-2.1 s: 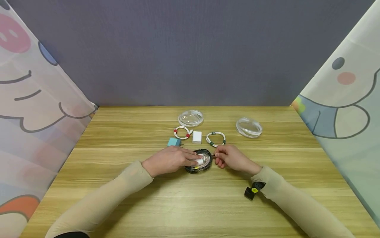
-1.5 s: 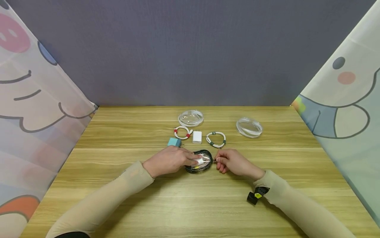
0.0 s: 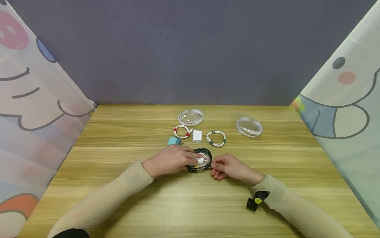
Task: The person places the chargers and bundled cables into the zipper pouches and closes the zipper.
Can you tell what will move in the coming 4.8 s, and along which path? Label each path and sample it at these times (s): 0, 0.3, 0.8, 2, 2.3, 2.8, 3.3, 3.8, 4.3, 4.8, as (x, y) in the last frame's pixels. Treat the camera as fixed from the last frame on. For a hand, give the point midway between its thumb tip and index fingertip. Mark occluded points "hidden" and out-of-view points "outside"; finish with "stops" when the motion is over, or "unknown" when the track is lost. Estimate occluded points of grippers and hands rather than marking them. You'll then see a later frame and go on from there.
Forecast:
black-rimmed zipper pouch: (199, 160) (196, 160) (189, 160) (156, 153) (151, 150) (150, 150) (146, 145) (142, 143) stops
left hand: (190, 169) (188, 168) (181, 170) (148, 162) (146, 157) (152, 153) (146, 149) (143, 144) (158, 134) (172, 126)
right hand: (212, 172) (212, 169) (215, 166) (220, 157) (221, 152) (218, 142) (211, 132) (207, 126) (203, 122) (201, 119)

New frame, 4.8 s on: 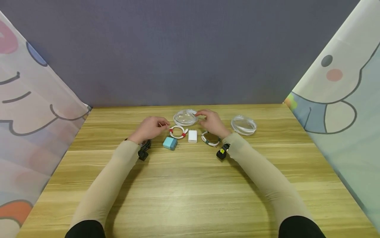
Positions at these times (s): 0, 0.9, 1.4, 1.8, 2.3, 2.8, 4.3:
coiled white cable with red ties: (178, 132) (179, 132) (178, 132) (177, 132) (176, 128) (179, 121) (185, 123)
left hand: (167, 126) (171, 130) (171, 131) (170, 130) (168, 125) (171, 119) (177, 120)

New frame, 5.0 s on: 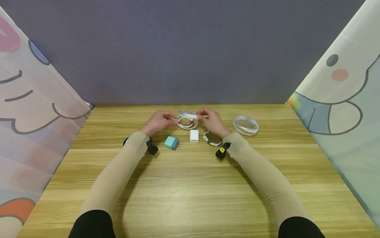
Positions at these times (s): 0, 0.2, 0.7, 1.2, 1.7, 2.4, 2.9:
teal charger: (172, 143) (172, 143) (172, 143) (172, 143) (172, 142) (177, 131) (181, 122)
left hand: (174, 121) (172, 124) (171, 137) (171, 145) (172, 144) (176, 131) (181, 121)

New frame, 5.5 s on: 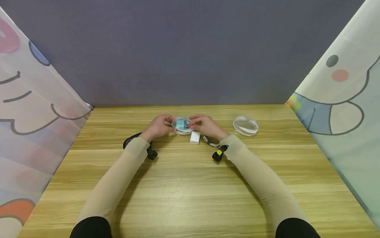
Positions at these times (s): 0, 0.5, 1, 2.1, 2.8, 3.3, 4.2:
clear white-rimmed zipper pouch: (183, 126) (179, 132) (178, 138) (193, 155) (194, 155) stops
coiled white cable with red ties: (183, 127) (180, 133) (179, 139) (193, 156) (194, 156) stops
teal charger: (182, 124) (177, 131) (176, 136) (190, 154) stops
left hand: (174, 127) (170, 132) (170, 139) (186, 155) (188, 155) (188, 160) (188, 159)
right hand: (189, 128) (185, 129) (192, 128) (205, 152) (205, 152) (203, 151) (207, 154)

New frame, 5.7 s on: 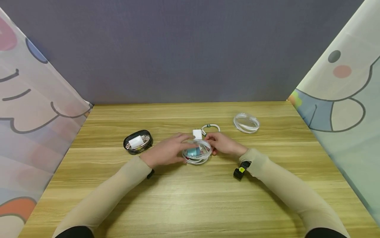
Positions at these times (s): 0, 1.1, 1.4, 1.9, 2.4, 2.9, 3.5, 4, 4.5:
right hand: (205, 145) (208, 146) (211, 148) (213, 153) (212, 150) (209, 144) (212, 146) (215, 151) (213, 158)

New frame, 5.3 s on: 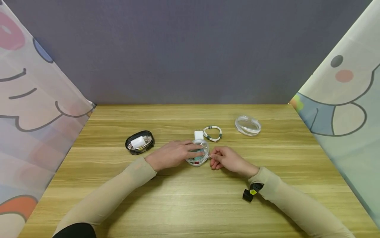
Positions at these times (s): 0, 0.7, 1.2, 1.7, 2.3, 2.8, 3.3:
right hand: (211, 160) (210, 150) (212, 152) (212, 156) (211, 165) (212, 159) (212, 150)

